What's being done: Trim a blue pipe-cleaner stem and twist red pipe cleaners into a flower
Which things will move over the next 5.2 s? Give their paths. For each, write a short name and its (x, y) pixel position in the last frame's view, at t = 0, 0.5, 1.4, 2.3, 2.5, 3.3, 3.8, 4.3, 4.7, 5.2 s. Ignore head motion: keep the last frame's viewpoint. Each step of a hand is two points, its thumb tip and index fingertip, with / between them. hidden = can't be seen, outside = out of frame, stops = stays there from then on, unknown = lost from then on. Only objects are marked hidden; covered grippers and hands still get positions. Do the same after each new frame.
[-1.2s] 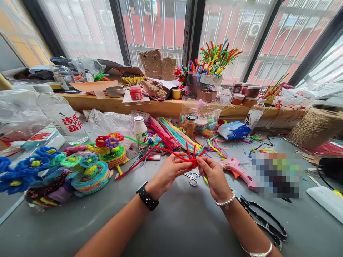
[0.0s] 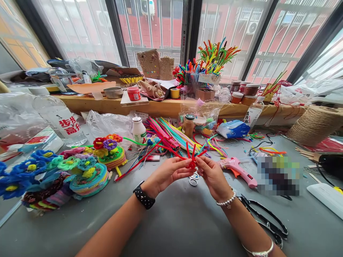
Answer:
right hand: (198, 159)/(196, 163) (196, 162)/(194, 163) (197, 161)/(194, 163) (200, 164)/(194, 161) (198, 164)/(195, 162) (199, 164)/(195, 162) (197, 165)/(194, 161) (195, 164)/(194, 166) (195, 165)/(198, 170) (197, 163)/(194, 166)

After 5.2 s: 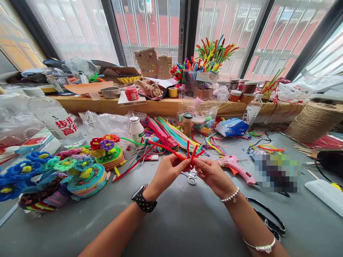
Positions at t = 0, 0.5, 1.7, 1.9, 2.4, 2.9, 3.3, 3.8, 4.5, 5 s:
red pipe-cleaner flower: (190, 161) (191, 162) (191, 166) (191, 163) (187, 160) (186, 176) (185, 163) (187, 177) (188, 164) (189, 165)
left hand: (192, 161)/(192, 163) (192, 161)/(190, 167) (192, 163)/(193, 172) (193, 163)/(193, 168) (188, 158)/(189, 161) (189, 175)/(186, 180) (186, 160)/(185, 164) (189, 177)/(187, 182) (189, 161)/(189, 164) (191, 163)/(189, 166)
right hand: (194, 162)/(192, 165) (195, 161)/(192, 163) (196, 161)/(196, 165) (196, 160)/(196, 163) (194, 159)/(192, 161) (195, 162)/(196, 169) (199, 159)/(195, 159) (194, 163)/(194, 167) (199, 162)/(197, 156) (199, 160)/(203, 161)

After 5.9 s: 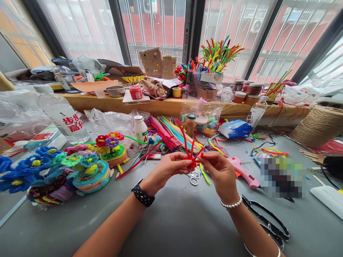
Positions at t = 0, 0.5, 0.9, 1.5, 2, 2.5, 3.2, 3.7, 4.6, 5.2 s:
red pipe-cleaner flower: (192, 163) (191, 163) (189, 161) (193, 165) (191, 164) (193, 167) (192, 166) (194, 164) (190, 169) (190, 170)
left hand: (193, 161)/(191, 161) (191, 160)/(191, 162) (191, 158)/(189, 160) (192, 162)/(190, 165) (194, 162)/(191, 165) (193, 166)/(191, 169) (192, 163)/(190, 166) (193, 164)/(197, 163) (189, 168)/(189, 170) (190, 170)/(190, 172)
right hand: (201, 161)/(202, 158) (198, 167)/(191, 165) (199, 160)/(199, 158) (200, 159)/(197, 163) (198, 160)/(196, 165) (200, 159)/(198, 164) (198, 162)/(198, 164) (199, 159)/(198, 163) (195, 165)/(195, 172) (193, 165)/(194, 173)

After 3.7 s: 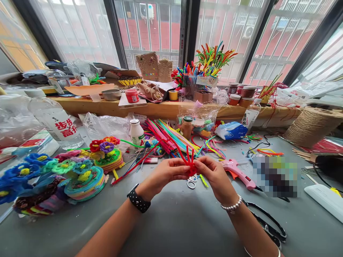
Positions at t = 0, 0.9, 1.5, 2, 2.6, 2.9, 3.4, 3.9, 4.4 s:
red pipe-cleaner flower: (191, 168) (187, 173) (187, 174) (186, 169) (185, 170) (186, 171) (187, 168) (189, 166) (192, 171)
left hand: (190, 168)/(194, 166) (186, 171)/(186, 174) (187, 173)/(187, 175) (186, 167)/(184, 171) (185, 166)/(185, 169) (186, 168)/(185, 169) (189, 167)/(186, 168) (185, 168)/(188, 170) (187, 171)/(190, 172)
right hand: (196, 163)/(195, 166) (192, 169)/(192, 175) (190, 169)/(191, 176) (195, 163)/(191, 169) (196, 171)/(188, 167) (196, 171)/(189, 168) (194, 168)/(191, 165) (191, 168)/(191, 170) (192, 169)/(191, 171)

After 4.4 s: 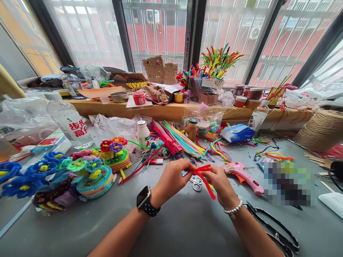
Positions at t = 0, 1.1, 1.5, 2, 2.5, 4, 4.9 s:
left hand: (193, 172)/(196, 174) (195, 169)/(191, 171) (195, 166)/(191, 168) (199, 176)/(201, 176) (196, 169)/(197, 171) stops
right hand: (198, 171)/(196, 172) (203, 171)/(195, 170) (202, 171)/(196, 167) (200, 167)/(200, 171) (202, 167)/(199, 166) (203, 165)/(200, 163) (203, 170)/(197, 169)

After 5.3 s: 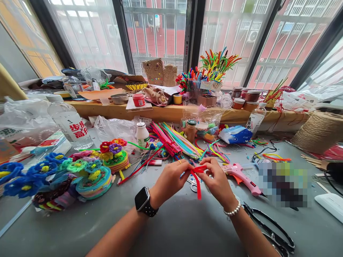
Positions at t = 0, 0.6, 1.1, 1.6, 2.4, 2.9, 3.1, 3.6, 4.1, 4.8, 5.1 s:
red pipe-cleaner flower: (195, 172) (195, 174) (193, 173) (190, 165) (190, 177) (195, 171) (196, 172) (191, 166) (191, 165) (195, 168) (198, 172)
left hand: (191, 171)/(196, 173) (197, 173)/(198, 173) (195, 173)/(198, 172) (194, 169)/(193, 165) (193, 186)/(192, 171) (198, 174)/(197, 178) (197, 174)/(197, 180) (193, 166)/(191, 174) (195, 165)/(189, 173) (198, 169)/(192, 177) (202, 175)/(196, 182)
right hand: (197, 169)/(196, 172) (200, 170)/(197, 175) (198, 170)/(193, 170) (197, 166)/(194, 166) (189, 177)/(189, 183) (195, 167)/(195, 171) (195, 167)/(195, 171) (199, 163)/(195, 170) (194, 168)/(194, 177) (198, 164)/(198, 178) (198, 166)/(196, 180)

